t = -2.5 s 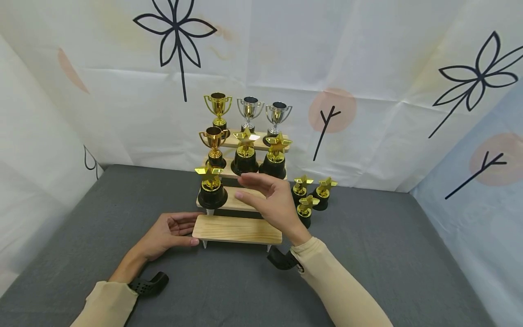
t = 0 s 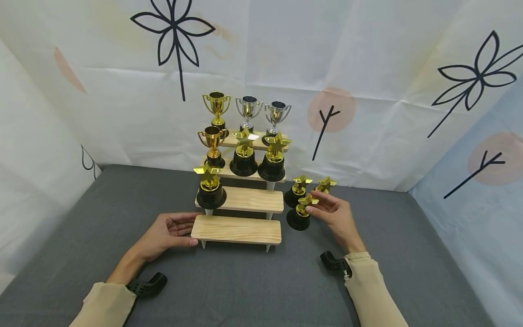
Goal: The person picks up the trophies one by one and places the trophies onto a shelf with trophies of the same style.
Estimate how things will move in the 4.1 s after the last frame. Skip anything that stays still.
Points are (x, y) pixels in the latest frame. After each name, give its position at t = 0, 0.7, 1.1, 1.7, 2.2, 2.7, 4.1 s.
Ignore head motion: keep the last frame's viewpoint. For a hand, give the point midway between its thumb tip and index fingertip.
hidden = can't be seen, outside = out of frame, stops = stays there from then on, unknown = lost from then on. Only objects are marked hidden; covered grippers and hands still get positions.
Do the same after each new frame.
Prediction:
gold star trophy with black base: (302, 213) (301, 214) (302, 213) (308, 207) (311, 203) (308, 205) (259, 199)
right hand: (309, 201) (305, 203) (308, 201) (314, 195) (318, 193) (316, 195) (262, 184)

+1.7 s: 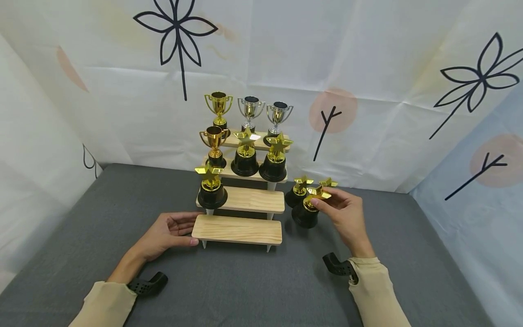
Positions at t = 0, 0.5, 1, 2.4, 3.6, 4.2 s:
gold star trophy with black base: (309, 208) (312, 204) (309, 206) (261, 199) (245, 191) (243, 190)
right hand: (315, 196) (320, 194) (317, 195) (263, 184) (243, 177) (241, 176)

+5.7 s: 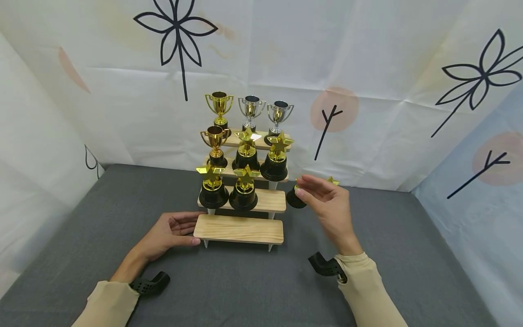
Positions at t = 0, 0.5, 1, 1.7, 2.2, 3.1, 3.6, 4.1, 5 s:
gold star trophy with black base: (332, 182) (332, 182) (332, 182) (332, 182) (332, 182) (322, 193) (323, 196) (328, 198) (316, 197)
right hand: (299, 185) (311, 184) (327, 184) (344, 184) (340, 186) (327, 181) (329, 184) (335, 187) (325, 185)

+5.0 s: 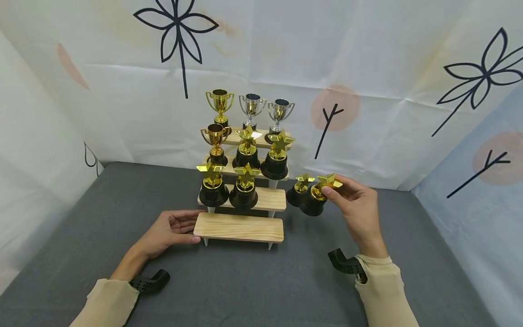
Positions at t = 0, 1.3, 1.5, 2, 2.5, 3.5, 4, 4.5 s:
gold star trophy with black base: (317, 195) (282, 196) (278, 195) (275, 192) stops
right hand: (326, 183) (285, 183) (281, 181) (277, 179) (276, 178) (291, 180) (312, 175) (317, 175)

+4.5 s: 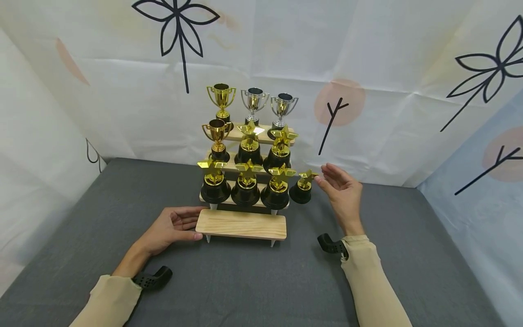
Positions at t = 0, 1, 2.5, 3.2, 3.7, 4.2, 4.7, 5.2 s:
gold star trophy with black base: (303, 187) (302, 187) (313, 190) (318, 196) (310, 205) (292, 220) (271, 226) (256, 226)
right hand: (321, 171) (306, 177) (321, 178) (328, 181) (319, 191) (300, 210) (276, 215) (259, 216)

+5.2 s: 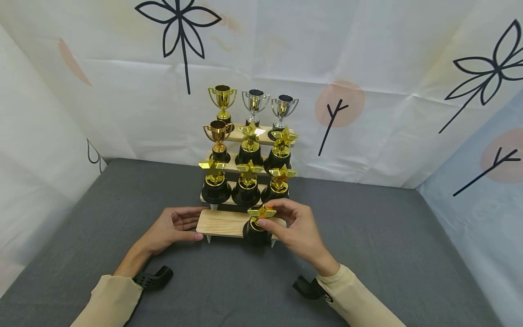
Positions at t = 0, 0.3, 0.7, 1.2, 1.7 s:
gold star trophy with black base: (258, 225) (249, 224) (235, 224) (221, 222) (213, 220)
right hand: (259, 216) (249, 215) (233, 214) (218, 211) (210, 208)

